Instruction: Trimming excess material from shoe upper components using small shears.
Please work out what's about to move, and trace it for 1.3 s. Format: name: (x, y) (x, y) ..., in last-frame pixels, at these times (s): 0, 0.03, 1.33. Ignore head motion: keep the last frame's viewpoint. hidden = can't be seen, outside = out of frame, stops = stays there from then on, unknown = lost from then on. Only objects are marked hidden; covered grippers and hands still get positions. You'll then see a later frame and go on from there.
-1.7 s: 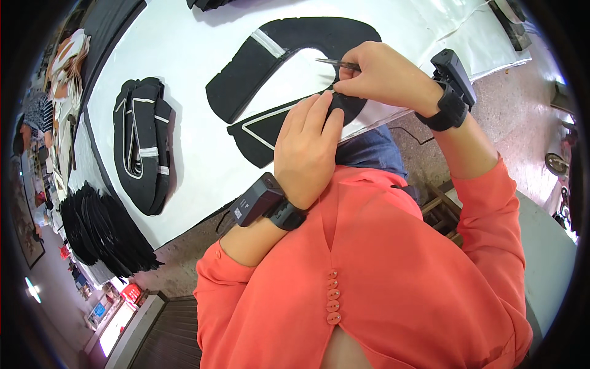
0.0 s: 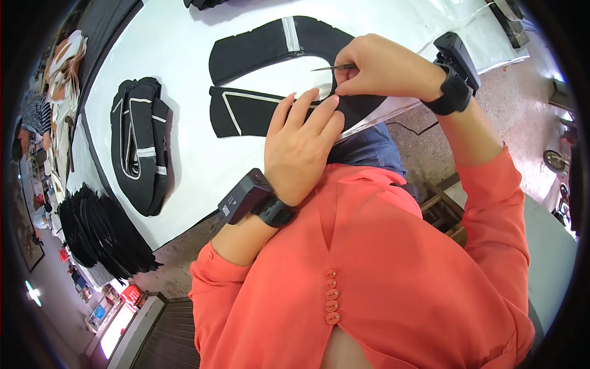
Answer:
black shoe upper with white stripes: (324, 39) (324, 38) (341, 44)

